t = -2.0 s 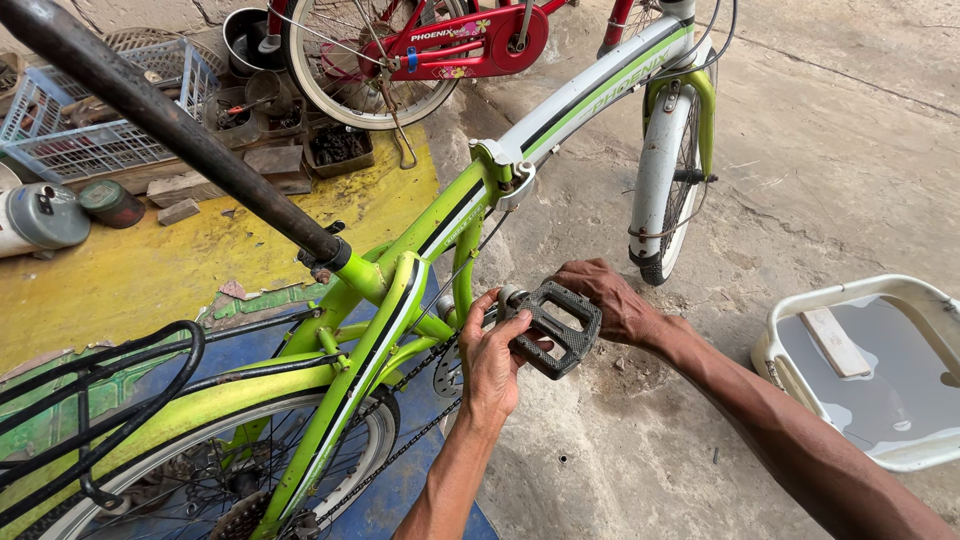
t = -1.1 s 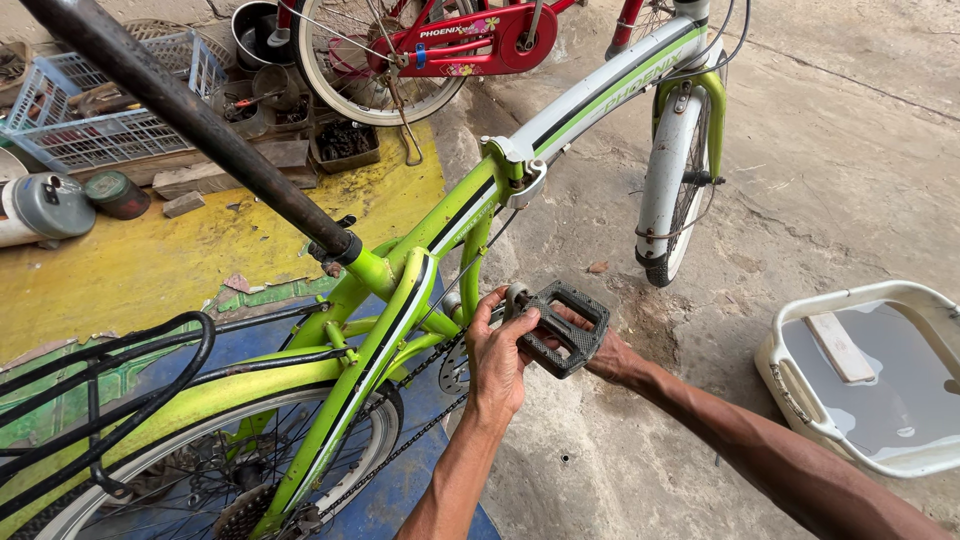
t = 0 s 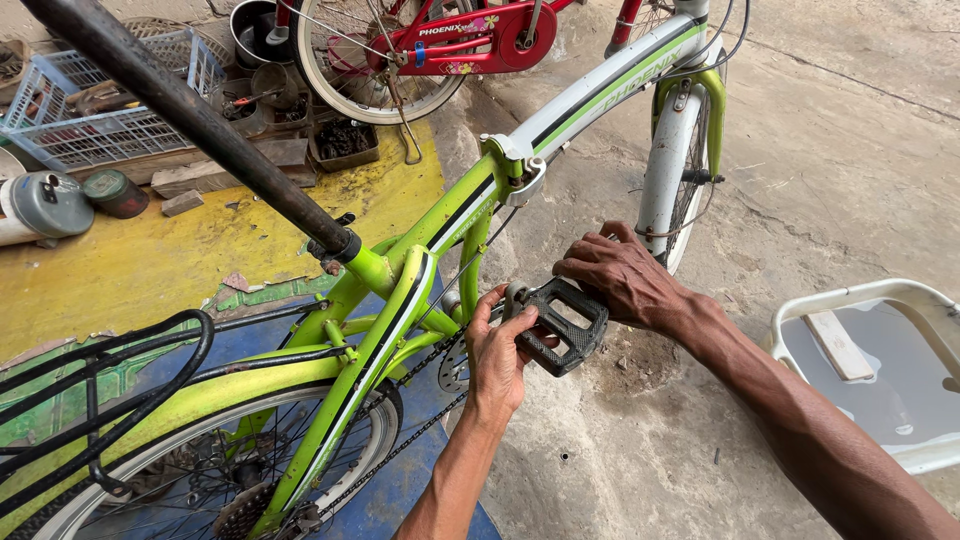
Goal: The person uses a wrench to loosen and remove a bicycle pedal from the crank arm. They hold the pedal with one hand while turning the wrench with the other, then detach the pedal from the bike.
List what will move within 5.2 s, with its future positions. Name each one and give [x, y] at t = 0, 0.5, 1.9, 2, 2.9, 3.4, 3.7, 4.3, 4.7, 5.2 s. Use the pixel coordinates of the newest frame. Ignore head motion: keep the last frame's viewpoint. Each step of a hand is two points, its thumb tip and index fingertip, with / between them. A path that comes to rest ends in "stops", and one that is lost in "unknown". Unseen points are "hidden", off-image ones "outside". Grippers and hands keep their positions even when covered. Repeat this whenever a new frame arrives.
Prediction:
right hand: [577, 290]/[554, 270] [552, 326]/[550, 311] [572, 283]/[555, 273] [571, 277]/[553, 270] [538, 342]/[538, 337] [577, 304]/[568, 294] [582, 281]/[567, 277] [570, 282]/[556, 278] [569, 289]/[556, 281] [566, 320]/[556, 297]

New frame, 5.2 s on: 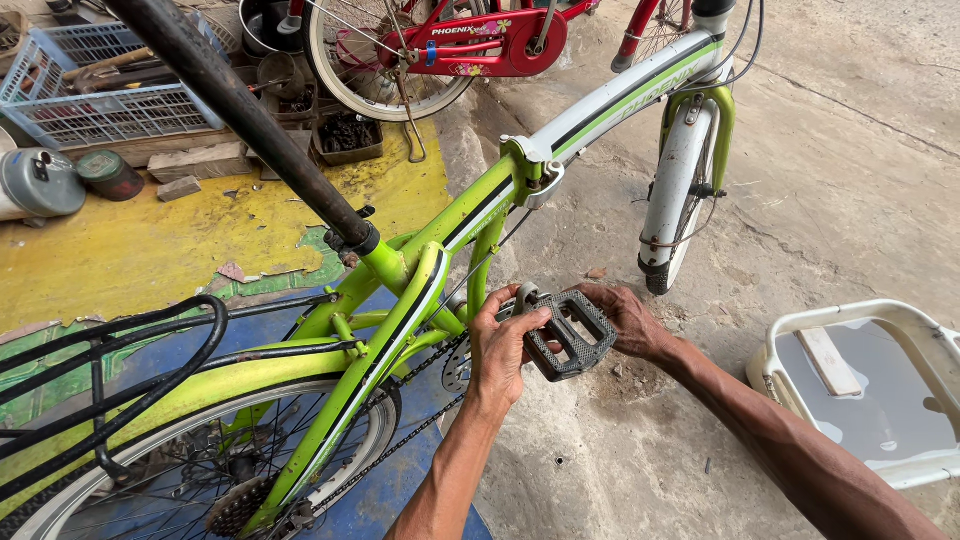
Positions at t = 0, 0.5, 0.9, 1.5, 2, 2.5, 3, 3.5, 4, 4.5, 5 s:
metal wrench: hidden hidden hidden [587, 256] hidden hidden hidden hidden hidden hidden [581, 277]
left hand: [545, 313]/[525, 287] [544, 309]/[526, 286] [546, 310]/[526, 285] [542, 313]/[523, 287] [544, 312]/[524, 288] [546, 327]/[512, 309] [547, 326]/[513, 300] [545, 322]/[516, 289] stops
right hand: [574, 324]/[564, 301] [557, 337]/[559, 333] [562, 350]/[559, 311] [598, 257]/[578, 257] [562, 336]/[558, 321] [548, 351]/[554, 306] [540, 358]/[546, 315] [540, 355]/[541, 308] [539, 355]/[538, 310] [572, 327]/[566, 313] [592, 283]/[568, 277]

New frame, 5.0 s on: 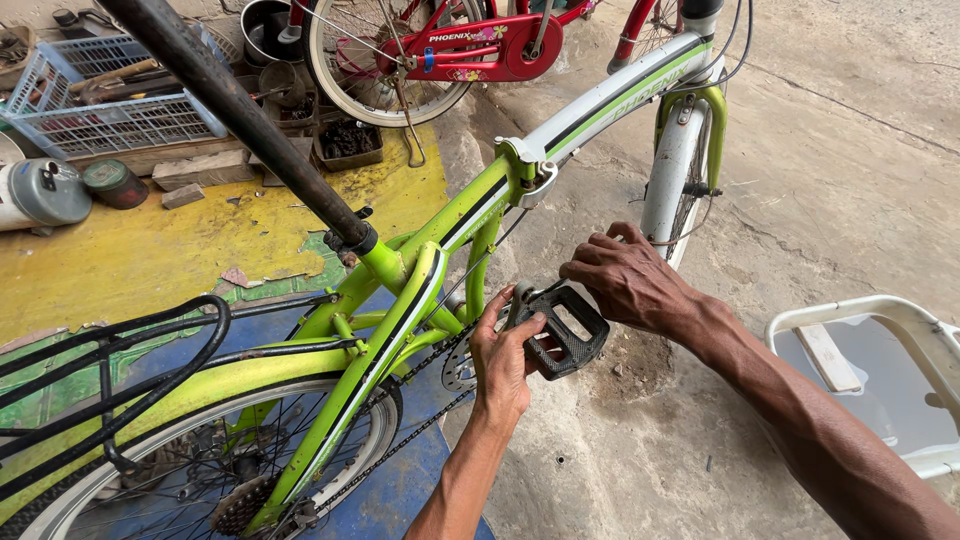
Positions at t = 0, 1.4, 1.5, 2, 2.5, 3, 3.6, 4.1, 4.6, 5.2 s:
right hand: [590, 278]/[566, 274] [540, 344]/[541, 308] [550, 345]/[548, 299] [580, 298]/[560, 280] [588, 280]/[577, 276] [543, 347]/[540, 324] [558, 334]/[551, 294] [574, 316]/[566, 292] [578, 287]/[558, 272] [578, 273]/[568, 270]

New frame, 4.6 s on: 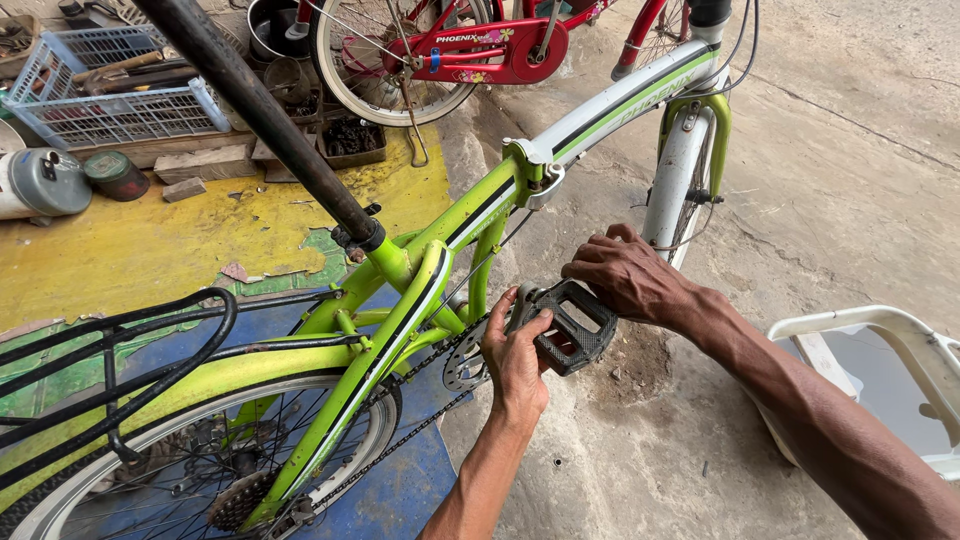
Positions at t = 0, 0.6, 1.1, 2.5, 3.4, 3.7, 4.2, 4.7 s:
metal wrench: [582, 272] [581, 259] [582, 287] hidden [580, 255] [556, 249] [599, 245] hidden
right hand: [582, 289]/[562, 275] [583, 276]/[573, 272] [589, 305]/[580, 298] [575, 320]/[565, 296] [578, 270]/[575, 273] [560, 283]/[567, 278] [605, 247]/[592, 245] [559, 329]/[554, 319]

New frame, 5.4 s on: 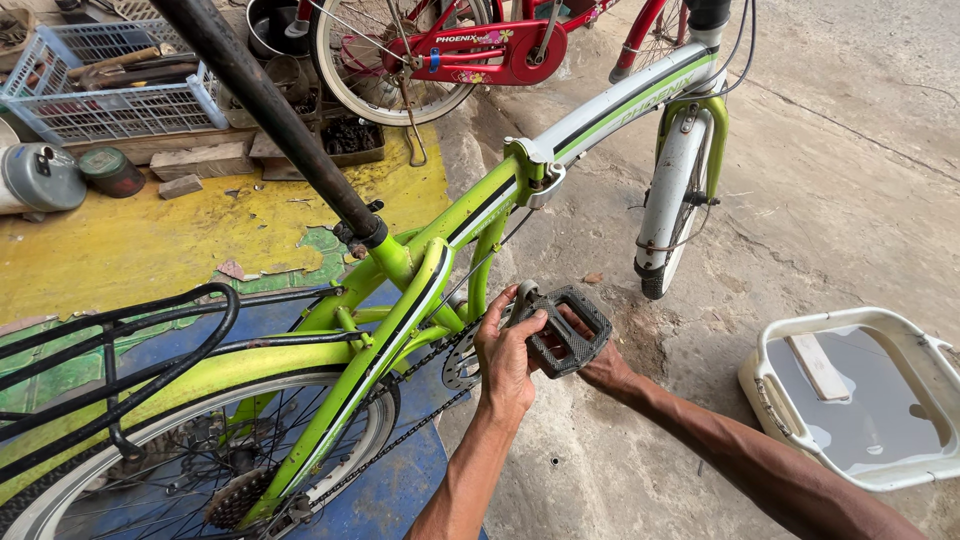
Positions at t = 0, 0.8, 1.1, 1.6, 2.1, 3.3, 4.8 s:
metal wrench: hidden hidden hidden hidden [577, 265] hidden [607, 266]
right hand: [539, 343]/[542, 306] [571, 330]/[567, 302] [576, 324]/[566, 294] [583, 299]/[564, 283] [585, 268]/[584, 269] [546, 341]/[543, 313] [615, 271]/[604, 262]

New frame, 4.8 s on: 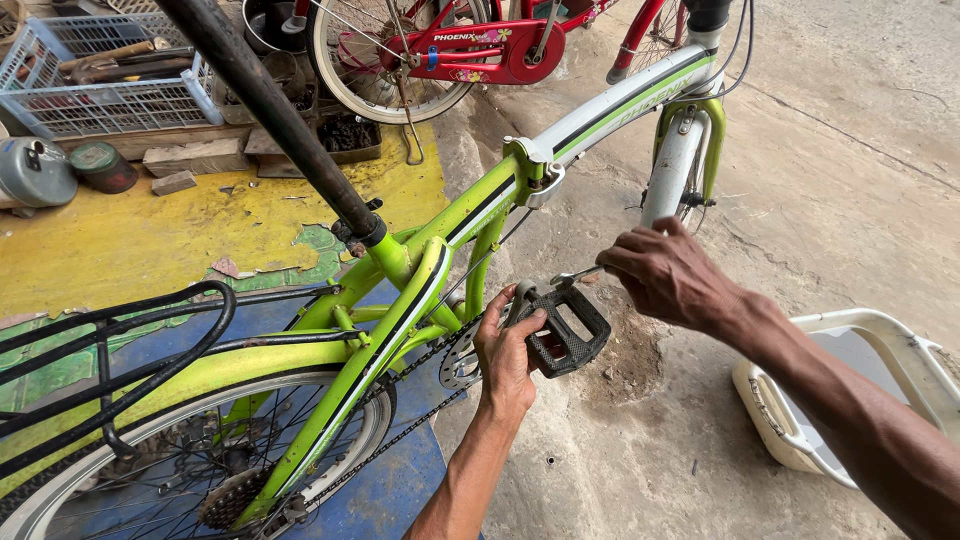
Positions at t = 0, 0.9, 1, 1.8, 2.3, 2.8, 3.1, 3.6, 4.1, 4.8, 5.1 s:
metal wrench: [605, 267] [577, 286] [579, 277] [577, 296] [583, 281] [590, 263] [586, 267] [579, 273] [573, 278] [575, 285] [577, 272]
right hand: [612, 272]/[601, 263] [578, 298]/[567, 288] [583, 289]/[571, 279] [582, 317]/[572, 309] [571, 311]/[563, 304] [595, 267]/[583, 265] [588, 313]/[578, 310] [551, 340]/[544, 320] [573, 298]/[559, 276] [584, 300]/[573, 286] [580, 277]/[563, 273]

